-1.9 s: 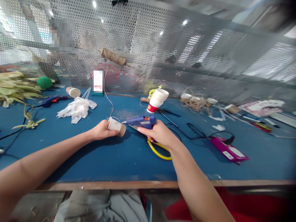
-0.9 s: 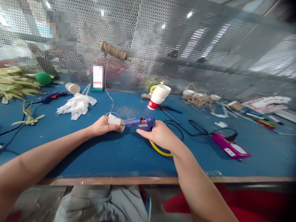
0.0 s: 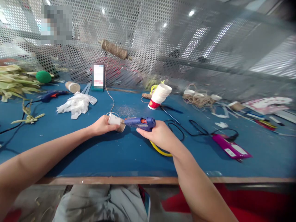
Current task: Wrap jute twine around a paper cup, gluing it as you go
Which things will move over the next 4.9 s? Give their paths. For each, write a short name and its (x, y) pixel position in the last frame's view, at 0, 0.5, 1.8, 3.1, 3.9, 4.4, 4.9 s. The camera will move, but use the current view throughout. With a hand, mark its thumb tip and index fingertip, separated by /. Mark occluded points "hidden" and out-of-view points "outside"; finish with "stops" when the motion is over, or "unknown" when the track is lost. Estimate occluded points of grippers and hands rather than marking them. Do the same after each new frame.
white paper cup partly wrapped in twine: (117, 122) (117, 123) (117, 123) (118, 124) (120, 125) (121, 126) (123, 128)
blue hot glue gun: (143, 123) (145, 122) (144, 120) (142, 117) (140, 110) stops
strand of jute twine: (113, 104) (113, 104) (113, 104) (113, 104) (113, 104) (117, 106) (120, 107)
left hand: (121, 127)/(121, 126) (120, 129)/(120, 130) (119, 131)/(119, 130) (119, 132)/(119, 130) (121, 132)/(120, 132) (123, 133)/(123, 131) (124, 134)/(125, 132)
right hand: (138, 130)/(142, 132) (139, 128)/(145, 133) (139, 127)/(144, 131) (137, 125)/(144, 129) (134, 109)/(137, 112) (127, 117)/(129, 116) (127, 115)/(131, 118)

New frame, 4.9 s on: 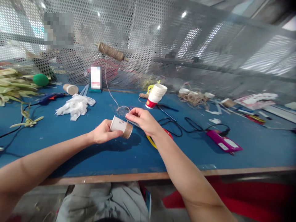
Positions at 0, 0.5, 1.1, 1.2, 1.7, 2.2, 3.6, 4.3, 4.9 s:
white paper cup partly wrapped in twine: (122, 127) (121, 126) (121, 126) (121, 126) (119, 124) (121, 127) (120, 126) (114, 118) (116, 122)
strand of jute twine: (118, 107) (117, 107) (115, 107) (115, 107) (115, 106) (113, 108) (109, 110) (108, 106) (109, 106)
left hand: (123, 133)/(124, 132) (123, 133)/(121, 133) (120, 136)/(123, 136) (121, 137)/(124, 136) (122, 124)/(122, 124) (123, 131)/(121, 132) (123, 128)/(122, 127) (113, 113)/(117, 113) (121, 119)/(122, 121)
right hand: (126, 115)/(129, 117) (125, 116)/(127, 120) (124, 116)/(126, 121) (125, 115)/(126, 120) (124, 116)/(125, 119) (124, 118)/(124, 120) (124, 116)/(126, 118) (122, 121)/(123, 118) (125, 120)/(127, 122)

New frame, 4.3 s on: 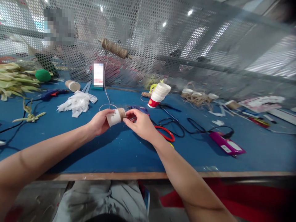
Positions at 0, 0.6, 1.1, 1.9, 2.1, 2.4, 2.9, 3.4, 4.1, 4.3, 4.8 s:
blue hot glue gun: (142, 110) (142, 110) (142, 111) (143, 114) (142, 114) (140, 116) (139, 119) (140, 118) (140, 116) (140, 118) (139, 120)
left hand: (115, 111)/(119, 111) (123, 118)/(124, 119) (121, 117)/(120, 121) (117, 117)/(117, 122) (117, 116)/(116, 121) (117, 116)/(116, 121) (117, 116)/(118, 121) (117, 117)/(116, 122) (117, 120)/(115, 125) (117, 117)/(115, 122) (116, 117)/(117, 121)
right hand: (124, 119)/(125, 116) (127, 118)/(129, 121) (142, 116)/(144, 116) (138, 122)/(141, 127) (136, 122)/(140, 127) (135, 123)/(139, 128) (135, 126)/(140, 131) (136, 125)/(140, 129) (136, 123)/(141, 128) (135, 124)/(141, 130) (135, 127)/(140, 132)

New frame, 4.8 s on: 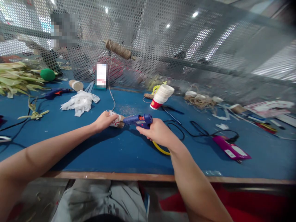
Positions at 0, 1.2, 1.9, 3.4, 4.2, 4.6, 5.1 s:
white paper cup partly wrapped in twine: (117, 120) (122, 120) (120, 128) (119, 129) (119, 128) (118, 127) (118, 125)
blue hot glue gun: (142, 121) (144, 107) (143, 113) stops
left hand: (119, 117)/(119, 121) (123, 121)/(118, 125) (120, 130)/(115, 133) (120, 127)/(117, 132) (120, 128)/(116, 135) (118, 124)/(117, 130) (118, 129)/(115, 134)
right hand: (137, 128)/(142, 133) (141, 108)/(143, 114) (117, 120)/(118, 121) (124, 118)/(121, 116) (123, 119)/(120, 118) (126, 112)/(118, 120) (125, 118)/(119, 119)

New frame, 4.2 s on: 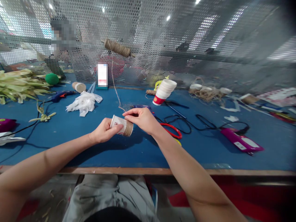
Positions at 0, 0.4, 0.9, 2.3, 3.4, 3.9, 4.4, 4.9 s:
white paper cup partly wrapped in twine: (122, 126) (121, 125) (121, 123) (120, 125) (118, 120) stops
blue hot glue gun: (145, 109) (145, 109) (145, 109) (145, 109) (143, 114) (143, 115) stops
strand of jute twine: (120, 105) (119, 106) (114, 104) (111, 101) stops
left hand: (123, 125)/(120, 132) (121, 122)/(121, 128) (121, 126)/(118, 131) (122, 120)/(122, 126) (119, 117)/(115, 123) stops
right hand: (126, 117)/(122, 116) (129, 109)/(121, 118) (128, 115)/(121, 117) (149, 112)/(149, 112) (137, 121)/(141, 128) (137, 123)/(144, 129) stops

